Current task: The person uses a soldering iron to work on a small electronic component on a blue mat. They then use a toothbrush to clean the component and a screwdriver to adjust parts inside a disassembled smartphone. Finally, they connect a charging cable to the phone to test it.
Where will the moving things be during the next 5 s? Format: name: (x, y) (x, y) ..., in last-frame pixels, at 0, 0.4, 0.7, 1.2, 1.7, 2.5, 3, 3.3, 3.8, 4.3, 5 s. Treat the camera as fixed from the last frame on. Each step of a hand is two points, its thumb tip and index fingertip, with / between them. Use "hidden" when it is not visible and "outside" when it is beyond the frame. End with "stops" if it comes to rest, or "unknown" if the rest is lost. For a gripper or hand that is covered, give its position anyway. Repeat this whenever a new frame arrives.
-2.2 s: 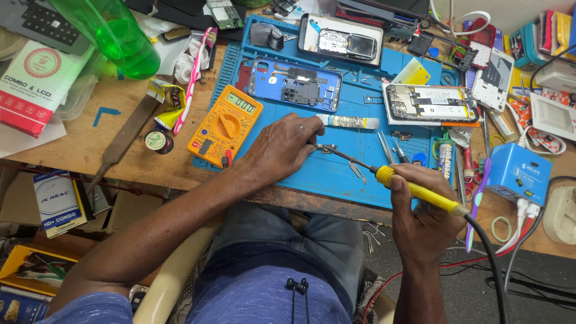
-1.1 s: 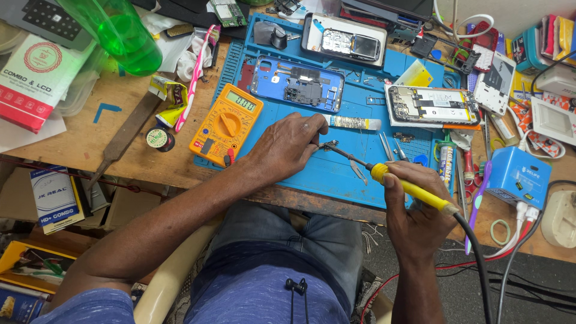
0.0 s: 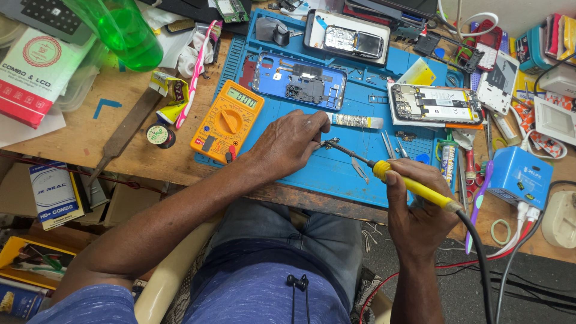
yellow-handled soldering iron: (383, 170) (383, 171) (382, 171) (415, 185) (438, 201) (429, 196) (383, 178) (381, 177) (379, 174) (373, 168) (370, 168)
right hand: (391, 171)/(397, 166) (391, 173)/(399, 168) (391, 172)/(399, 167) (429, 188)/(433, 186) (452, 203)/(454, 203) (442, 198)/(444, 197) (393, 180)/(400, 175) (390, 178)/(396, 173) (386, 176)/(393, 169) (382, 170)/(388, 162) (377, 170)/(382, 163)

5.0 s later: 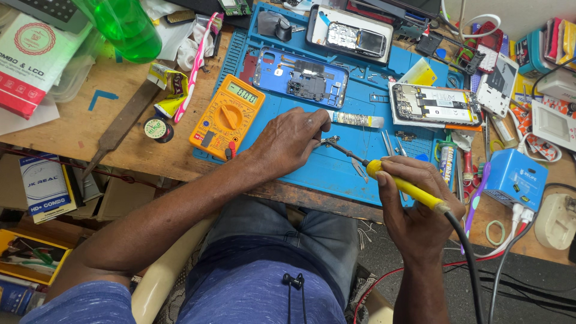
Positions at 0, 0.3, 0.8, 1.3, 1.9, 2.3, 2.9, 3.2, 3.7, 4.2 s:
yellow-handled soldering iron: (374, 168) (371, 168) (368, 169) (412, 182) (448, 218) (450, 218) (452, 216) (430, 196) (411, 176) (400, 170)
small circuit board: (330, 140) (331, 139) (330, 141) (328, 143) (330, 142) (329, 140) (337, 149) (339, 152) stops
left hand: (317, 143)/(323, 128) (318, 143)/(323, 127) (317, 143)/(322, 128) (314, 143)/(320, 129) (317, 140)/(319, 127) (311, 127)/(327, 128) (324, 145)/(329, 133) (329, 149)/(332, 145) (325, 150)/(337, 153) (327, 149)/(338, 151)
right hand: (381, 170)/(388, 163) (378, 172)/(384, 164) (373, 173)/(380, 164) (424, 189)/(434, 181) (467, 231)/(466, 224) (470, 233)/(467, 226) (470, 228)/(470, 224) (446, 201)/(450, 194) (422, 176)/(424, 173) (411, 168)/(411, 163)

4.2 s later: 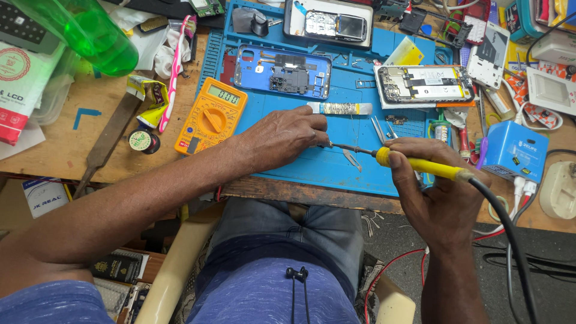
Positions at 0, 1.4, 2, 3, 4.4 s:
yellow-handled soldering iron: (384, 157) (394, 151) (382, 152) (376, 153) (414, 179)
left hand: (313, 141)/(326, 143) (310, 142)/(326, 142) (311, 140)/(326, 142) (310, 140)/(326, 142) (308, 155)/(316, 144)
right hand: (396, 153)/(395, 148) (402, 146)/(404, 143) (392, 148)/(393, 141) (386, 149)/(387, 144) (429, 180)/(435, 176)

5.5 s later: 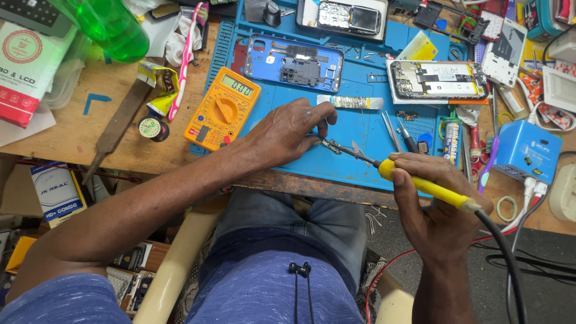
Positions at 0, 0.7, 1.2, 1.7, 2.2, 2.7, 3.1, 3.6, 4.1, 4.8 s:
yellow-handled soldering iron: (388, 169) (379, 168) (377, 169) (368, 174) (391, 185) (383, 175) (376, 173) (373, 167) (383, 154) (446, 183)
right hand: (398, 168)/(401, 166) (389, 168)/(392, 162) (389, 168)/(391, 162) (373, 175)/(381, 167) (400, 182)/(406, 180) (391, 176)/(396, 171) (383, 175)/(389, 167) (381, 170)/(387, 162) (390, 152)/(395, 144) (468, 187)/(469, 185)

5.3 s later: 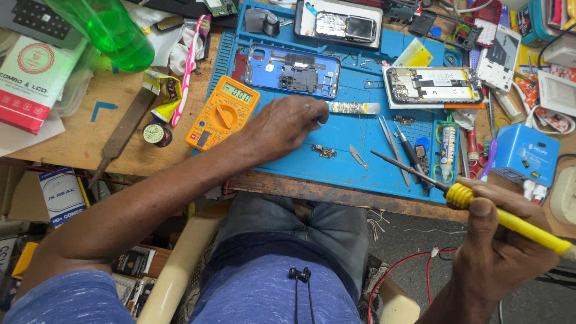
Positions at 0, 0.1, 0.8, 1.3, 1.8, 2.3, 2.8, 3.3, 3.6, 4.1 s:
yellow-handled soldering iron: (460, 195) (463, 196) (459, 199) (424, 178) (381, 157) (377, 154) stops
small circuit board: (324, 150) (324, 150) (324, 150) (328, 132) stops
left hand: (318, 124)/(320, 120) (318, 127)/(323, 126) (307, 144)/(331, 119) (312, 151)/(320, 125) stops
right hand: (482, 206)/(479, 203) (484, 209)/(481, 205) (473, 212)/(476, 209) (432, 184)/(440, 175) (387, 160)/(394, 149) (383, 158)/(390, 147) stops

